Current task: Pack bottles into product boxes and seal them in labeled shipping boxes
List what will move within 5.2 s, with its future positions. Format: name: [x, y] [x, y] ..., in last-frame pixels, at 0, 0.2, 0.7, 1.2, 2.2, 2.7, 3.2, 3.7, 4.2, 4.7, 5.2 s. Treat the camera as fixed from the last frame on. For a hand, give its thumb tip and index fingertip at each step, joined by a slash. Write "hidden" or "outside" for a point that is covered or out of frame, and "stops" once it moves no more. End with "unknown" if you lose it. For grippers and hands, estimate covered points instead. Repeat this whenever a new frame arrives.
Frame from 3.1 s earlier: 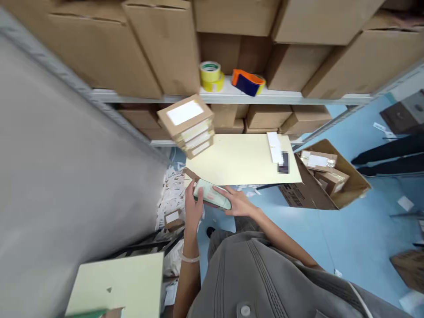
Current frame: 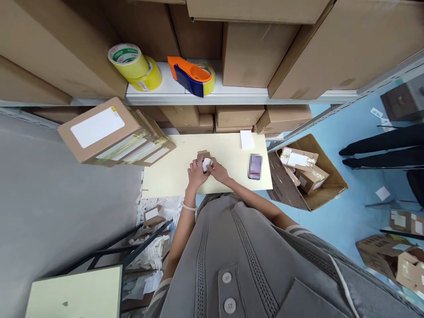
green product box: [206, 164] [205, 168] [204, 172] [206, 172] [208, 175] [204, 176] [206, 178] [206, 179] [205, 177] [203, 176] [206, 176]
left hand: [209, 170]/[203, 157] [208, 172]/[201, 157] [206, 175]/[196, 159] [207, 175]/[197, 160] [202, 171]/[194, 162] [204, 173]/[198, 162] [197, 172]/[195, 164] [193, 178]/[189, 166] [196, 178]/[197, 165] [200, 175]/[202, 166] [201, 180]/[204, 168]
right hand: [208, 166]/[208, 161] [207, 166]/[207, 159] [202, 168]/[206, 159] [202, 168]/[207, 168] [211, 165]/[208, 168] [203, 165]/[206, 162] [209, 165]/[208, 166] [208, 167]/[207, 154] [196, 178]/[202, 157] [198, 178]/[198, 155] [198, 184]/[197, 157]

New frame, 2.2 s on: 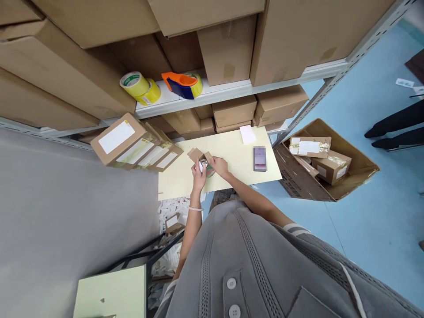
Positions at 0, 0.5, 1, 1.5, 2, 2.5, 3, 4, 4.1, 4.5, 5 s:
green product box: [205, 164] [202, 164] [203, 165] [203, 166] [203, 165] [200, 165] [203, 166] [206, 166] [205, 165] [199, 170] [193, 173]
white bottle: [205, 164] [205, 164] [205, 164] [205, 164] [205, 164] [203, 167] [205, 166] [205, 165] [203, 163] [182, 154] [186, 150]
left hand: [204, 166]/[196, 159] [206, 168]/[199, 159] [198, 167]/[197, 160] [196, 173]/[192, 163] [200, 173]/[199, 161] [201, 168]/[203, 161] [204, 174]/[206, 163] [203, 172]/[206, 161] [201, 169]/[203, 157] [177, 161]/[164, 143] [157, 153]/[158, 152]
right hand: [211, 159]/[210, 163] [203, 159]/[206, 157] [209, 159]/[209, 161] [208, 160]/[206, 149] [199, 173]/[202, 153] [201, 173]/[199, 153] [202, 179]/[199, 154] [203, 177]/[201, 156] [202, 176]/[202, 155] [199, 179]/[201, 152] [204, 165]/[208, 133]

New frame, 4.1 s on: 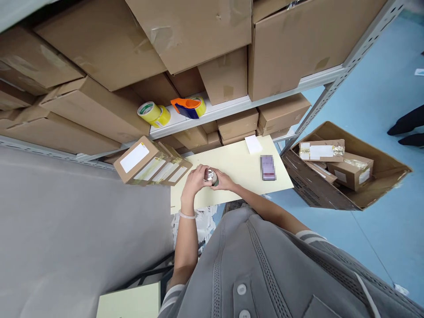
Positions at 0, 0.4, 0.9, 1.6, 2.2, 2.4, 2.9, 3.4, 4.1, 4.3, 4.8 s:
green product box: [213, 178] [207, 183] [200, 188] [200, 188] [200, 188] [200, 188] [200, 188] [200, 188] [200, 188] [189, 188] [199, 183]
white bottle: [211, 176] [190, 170] [193, 166] [196, 163] [191, 164] [195, 162] [196, 161] [197, 171] [219, 174] [204, 172] [197, 174]
left hand: [209, 182]/[210, 171] [185, 178]/[174, 162] [168, 171]/[169, 169] [183, 187]/[188, 164] [197, 173]/[195, 167] [205, 169]/[195, 164] [181, 178]/[199, 166] [189, 171]/[199, 168] [220, 184]/[208, 173] [208, 188]/[191, 181] [213, 183]/[197, 173]
right hand: [211, 188]/[209, 168] [208, 192]/[209, 165] [210, 179]/[212, 149] [210, 166]/[200, 184] [210, 165]/[203, 177] [207, 170]/[206, 170] [212, 164]/[202, 175] [215, 165]/[212, 177] [213, 168]/[216, 153] [200, 169]/[199, 153] [193, 174]/[190, 162]

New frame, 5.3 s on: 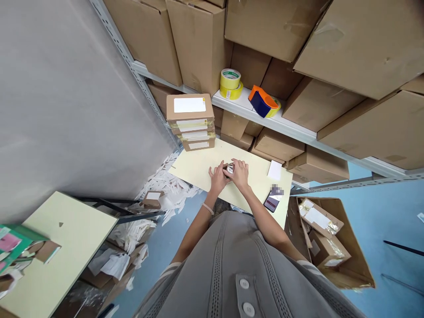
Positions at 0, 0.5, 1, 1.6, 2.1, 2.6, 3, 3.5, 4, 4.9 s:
left hand: [231, 178]/[225, 161] [230, 177]/[227, 161] [215, 171]/[209, 164] [230, 169]/[229, 166] [232, 171]/[230, 164] [234, 176]/[235, 168] [233, 179]/[233, 171] stops
right hand: [226, 168]/[231, 161] [225, 171]/[229, 163] [250, 163]/[245, 162] [237, 168]/[233, 163] [238, 167]/[233, 163] [243, 166]/[234, 164] [239, 168]/[233, 166] [237, 169]/[232, 167] stops

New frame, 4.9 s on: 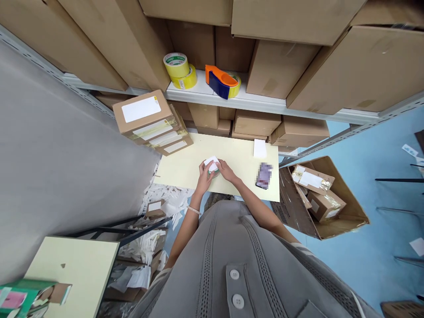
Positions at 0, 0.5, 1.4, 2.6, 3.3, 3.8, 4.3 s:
green product box: [212, 166] [214, 165] [212, 166] [185, 156] [189, 157] stops
left hand: [214, 171]/[213, 162] [215, 171]/[212, 159] [216, 166]/[202, 159] [181, 154]/[174, 152] [110, 219]/[93, 220] [77, 304]/[69, 309] outside

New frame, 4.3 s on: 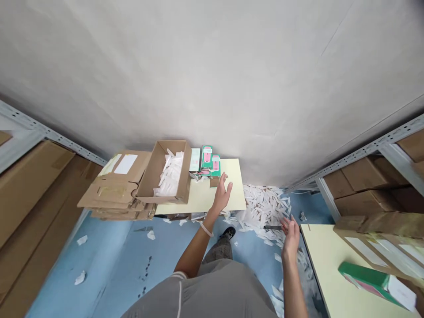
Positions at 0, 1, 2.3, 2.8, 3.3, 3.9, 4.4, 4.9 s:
brown cardboard shipping box: [117, 178] [112, 181] [125, 169] [129, 228] outside outside outside outside
left hand: [231, 185]/[228, 177] [98, 209]/[97, 202] [67, 183]/[85, 183] [82, 197]/[101, 187] [164, 310]/[181, 281] outside outside outside

